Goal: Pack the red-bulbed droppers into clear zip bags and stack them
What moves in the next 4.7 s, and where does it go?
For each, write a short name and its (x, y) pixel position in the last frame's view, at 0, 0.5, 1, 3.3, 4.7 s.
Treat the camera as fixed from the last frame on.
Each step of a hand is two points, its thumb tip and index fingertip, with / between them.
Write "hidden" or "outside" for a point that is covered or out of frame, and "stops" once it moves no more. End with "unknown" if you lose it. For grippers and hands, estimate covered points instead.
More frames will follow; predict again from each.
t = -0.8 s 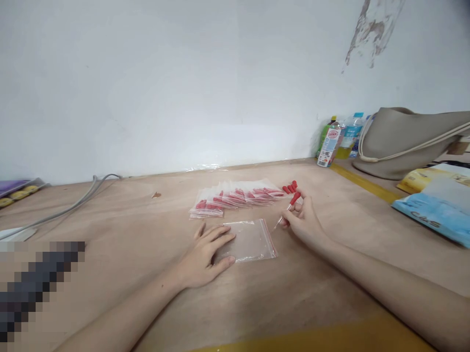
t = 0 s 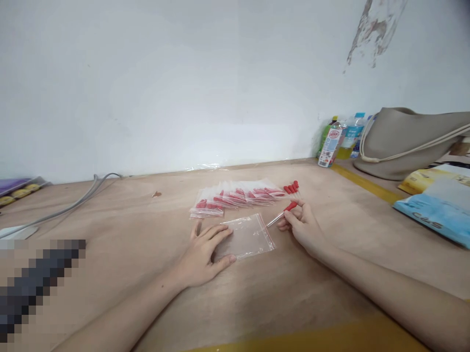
red-bulbed dropper: (282, 214) (258, 236) (252, 243) stops
right hand: (283, 209)/(291, 203) (270, 238)/(268, 233) (267, 245)/(264, 243) unknown

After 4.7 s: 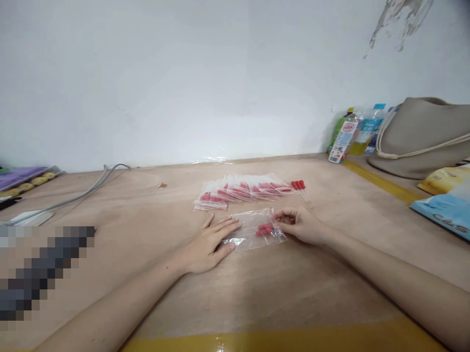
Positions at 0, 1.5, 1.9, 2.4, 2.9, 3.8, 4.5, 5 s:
red-bulbed dropper: (259, 228) (254, 236) stops
red-bulbed dropper: hidden (303, 184) (288, 207) (258, 227) (253, 230) stops
red-bulbed dropper: hidden (298, 190) (298, 190) (298, 190) (298, 190) (288, 204) (284, 207) (257, 224)
right hand: (271, 227)/(270, 226) (301, 185)/(305, 174) (286, 206)/(295, 198) (274, 225)/(268, 225) (286, 203)/(283, 203) (285, 201)/(297, 181) (282, 203)/(294, 195) (267, 220)/(265, 219)

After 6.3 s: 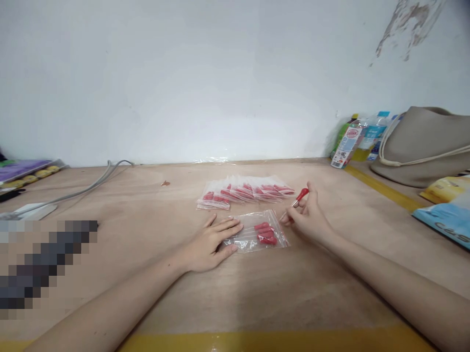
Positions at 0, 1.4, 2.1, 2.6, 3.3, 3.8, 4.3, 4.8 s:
clear zip bag: hidden (254, 230) (256, 231) (253, 233) (253, 233) (246, 226) (243, 207) (243, 201)
red-bulbed dropper: (295, 203) (256, 222) (251, 224) (251, 224) (251, 224) hidden hidden hidden
pile of bagged droppers: (225, 193) (225, 193) (225, 193) (225, 193) (214, 193) (185, 196) stops
zip bag of droppers: (279, 187) (279, 187) (279, 187) (279, 187) (296, 187) stops
right hand: (284, 206)/(309, 184) (266, 218)/(268, 220) (273, 216)/(272, 209) (273, 215)/(271, 211) (264, 201)/(262, 190) (261, 245)/(253, 226) (263, 222)/(260, 214) (263, 208)/(262, 212)

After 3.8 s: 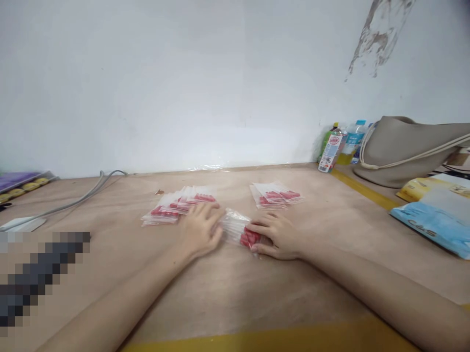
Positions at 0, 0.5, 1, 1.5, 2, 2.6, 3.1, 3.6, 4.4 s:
clear zip bag: (239, 231) (237, 213) (236, 207) stops
left hand: (220, 222)/(225, 211) (237, 229)/(240, 214) (233, 222)/(240, 212) (232, 223)/(233, 219) (227, 217)/(230, 217) (230, 219)/(229, 220) (228, 217)/(227, 220) (228, 218)/(226, 220) (231, 218)/(233, 214)
right hand: (253, 249)/(246, 231) (255, 226)/(253, 218) (255, 213)/(255, 217) (258, 212)/(258, 218) (256, 213)/(255, 216) (245, 214)/(245, 218) (236, 214)/(239, 219) (249, 213)/(251, 216) (250, 215)/(255, 211)

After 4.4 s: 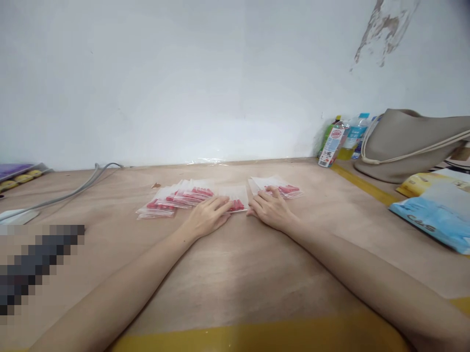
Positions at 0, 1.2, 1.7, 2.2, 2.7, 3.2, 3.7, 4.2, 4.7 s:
clear zip bag: (234, 200) (220, 192) stops
zip bag of droppers: (262, 194) (244, 206) (252, 206) (247, 207) (249, 207) (248, 205) (247, 207) (249, 206) (243, 185)
left hand: (228, 212)/(230, 208) (231, 223)/(236, 216) (234, 222)/(236, 221) (235, 219)/(238, 220) (236, 220)/(238, 221) (237, 218)/(238, 221) (236, 218)/(237, 222) (236, 219)/(238, 219) (233, 212)/(228, 196)
right hand: (248, 210)/(253, 206) (242, 224)/(235, 221) (261, 204)/(258, 198) (254, 222)/(254, 218) (267, 215)/(264, 218) (245, 218)/(247, 221) (255, 215)/(259, 219) (264, 216)/(261, 214) (255, 190)/(252, 189)

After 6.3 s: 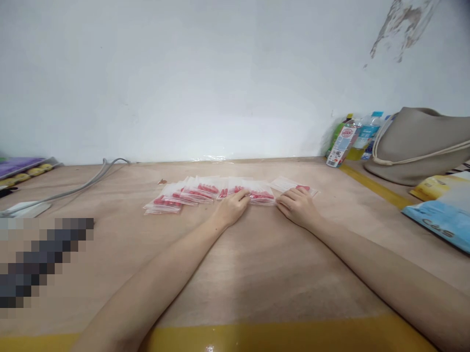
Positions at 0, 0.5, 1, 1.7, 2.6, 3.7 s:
zip bag of droppers: (295, 188) (295, 188) (295, 188) (295, 188) (283, 179) (244, 212)
left hand: (248, 199)/(251, 199) (249, 200)/(250, 203) (248, 200)/(248, 205) (249, 201)/(248, 204) (251, 202)/(255, 189) (239, 231)/(244, 220)
right hand: (279, 201)/(280, 203) (278, 200)/(278, 202) (254, 200)/(258, 206) (278, 197)/(279, 200) (290, 189)/(285, 184) (266, 222)/(258, 221)

